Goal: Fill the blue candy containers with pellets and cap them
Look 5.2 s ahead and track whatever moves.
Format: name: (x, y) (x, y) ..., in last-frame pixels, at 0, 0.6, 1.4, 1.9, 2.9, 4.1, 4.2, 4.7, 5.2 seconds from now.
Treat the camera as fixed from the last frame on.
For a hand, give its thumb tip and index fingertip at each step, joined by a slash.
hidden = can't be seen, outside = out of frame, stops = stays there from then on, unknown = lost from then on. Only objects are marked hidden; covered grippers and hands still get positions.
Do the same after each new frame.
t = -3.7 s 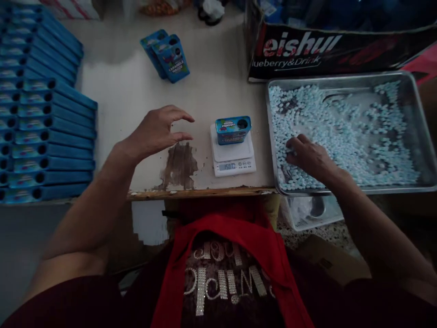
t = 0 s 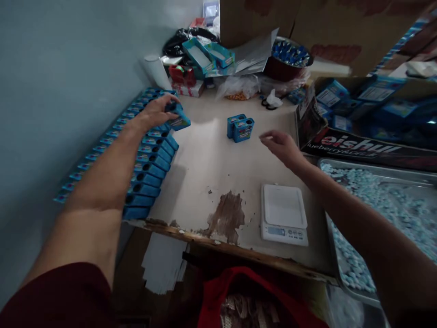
blue candy container: (179, 117) (172, 138) hidden hidden hidden hidden hidden hidden hidden
blue candy container: (243, 130) (250, 141) (290, 202) stops
left hand: (188, 116)/(182, 107) (176, 130)/(176, 128) (220, 178)/(217, 164) (265, 206)/(259, 184) (264, 203)/(257, 185) (260, 199)/(251, 184) (260, 199)/(253, 183) (247, 197)/(242, 181) (250, 197)/(243, 179)
right hand: (257, 140)/(260, 140) (257, 140)/(258, 141) (350, 224)/(355, 219) (322, 202)/(317, 203) (317, 201)/(299, 199) (362, 232)/(369, 240) (357, 234)/(362, 235) (314, 202)/(303, 202) (322, 198)/(318, 193)

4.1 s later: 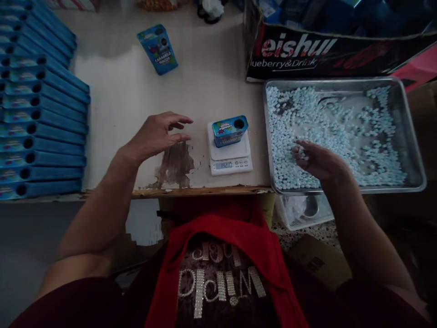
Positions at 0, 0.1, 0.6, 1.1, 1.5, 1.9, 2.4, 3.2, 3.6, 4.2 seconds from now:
left hand: (197, 135)/(192, 124) (199, 136)/(195, 123) (180, 135)/(181, 123) (182, 134)/(183, 120) (181, 147)/(182, 132) (172, 161)/(170, 148) (178, 158)/(178, 145) (178, 144)/(178, 134) (202, 129)/(199, 118) (235, 123)/(234, 120)
right hand: (294, 143)/(302, 150) (288, 145)/(296, 146) (245, 121)/(237, 124) (250, 112)/(247, 108) (267, 173)/(261, 175) (260, 171)/(261, 170) (245, 123)/(246, 119) (248, 116)/(236, 115) (259, 143)/(256, 142) (226, 183)/(221, 183)

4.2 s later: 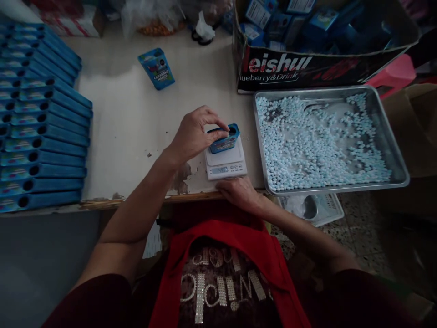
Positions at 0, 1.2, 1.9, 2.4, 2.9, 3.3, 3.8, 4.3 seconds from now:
left hand: (228, 131)/(227, 129) (176, 134)/(171, 133) (177, 147)/(177, 138) (189, 141)/(186, 132) (190, 150)/(188, 141) (187, 148)/(185, 141) (178, 146)/(177, 139) (191, 150)/(190, 140)
right hand: (223, 188)/(218, 189) (251, 138)/(255, 122) (244, 119)/(237, 120) (272, 171)/(266, 160) (284, 150)/(291, 150) (241, 129)/(247, 125) (228, 126)/(232, 120) (254, 128)/(254, 126)

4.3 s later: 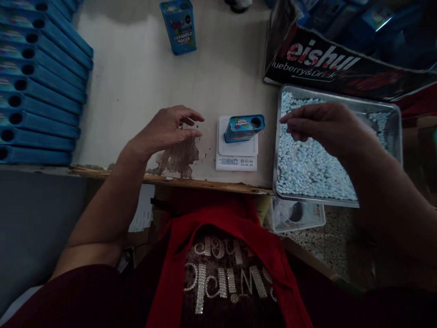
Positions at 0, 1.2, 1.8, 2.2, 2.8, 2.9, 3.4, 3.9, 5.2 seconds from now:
blue candy container: (244, 128) (244, 128) (271, 126) (266, 131) (130, 6) outside (62, 3) hidden hidden
blue candy container: (180, 26) (180, 26) (180, 26) (180, 26) (180, 26) (180, 26) (183, 29) (239, 115) (245, 130)
left hand: (205, 134)/(204, 123) (199, 139)/(197, 127) (265, 136)/(280, 127) (261, 134)/(272, 123) (147, 14)/outside outside outside (118, 30)/(106, 13) (212, 98)/(205, 84)
right hand: (282, 125)/(280, 123) (256, 120)/(258, 118) (292, 128)/(281, 133) (279, 134)/(282, 130) (284, 120)/(283, 117) (270, 105)/(269, 103) (189, 27)/(188, 26) (247, 115)/(245, 118) (265, 106)/(269, 106)

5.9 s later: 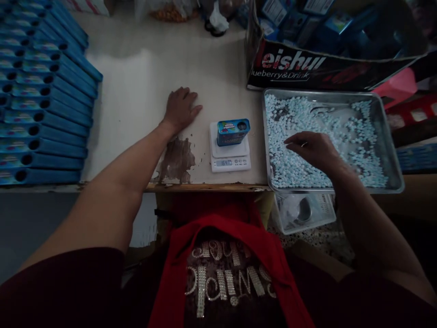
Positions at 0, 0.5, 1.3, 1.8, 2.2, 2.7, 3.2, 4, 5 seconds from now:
blue candy container: (233, 131) (233, 131) (302, 110) (297, 110) (297, 111) (241, 116) (231, 128) (231, 128) (235, 124)
handful of pale blue pellets: hidden hidden (282, 128) (279, 129) (277, 130) (296, 130) (296, 125) (298, 124) hidden
left hand: (202, 109)/(198, 98) (198, 103)/(193, 96) (292, 103)/(297, 110) (288, 108)/(290, 113) (283, 109)/(290, 109) (245, 123)/(226, 111) (212, 134)/(195, 114) (159, 115)/(147, 118) (241, 134)/(233, 117)
right hand: (286, 145)/(284, 144) (275, 164)/(272, 158) (290, 120)/(281, 122) unknown

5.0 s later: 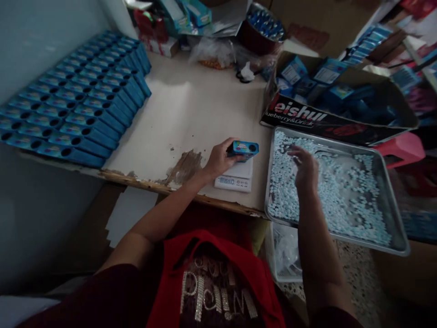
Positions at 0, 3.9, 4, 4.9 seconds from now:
blue candy container: hidden (293, 75) (302, 66) (296, 129)
blue candy container: hidden (350, 141) (340, 156) (339, 178)
left hand: (247, 159)/(244, 144) (301, 78)/(299, 61) (310, 63)/(299, 44) (300, 135)/(291, 119)
right hand: (299, 149)/(291, 155) (314, 148)/(330, 119) (315, 160)/(329, 130) (333, 189)/(340, 163)

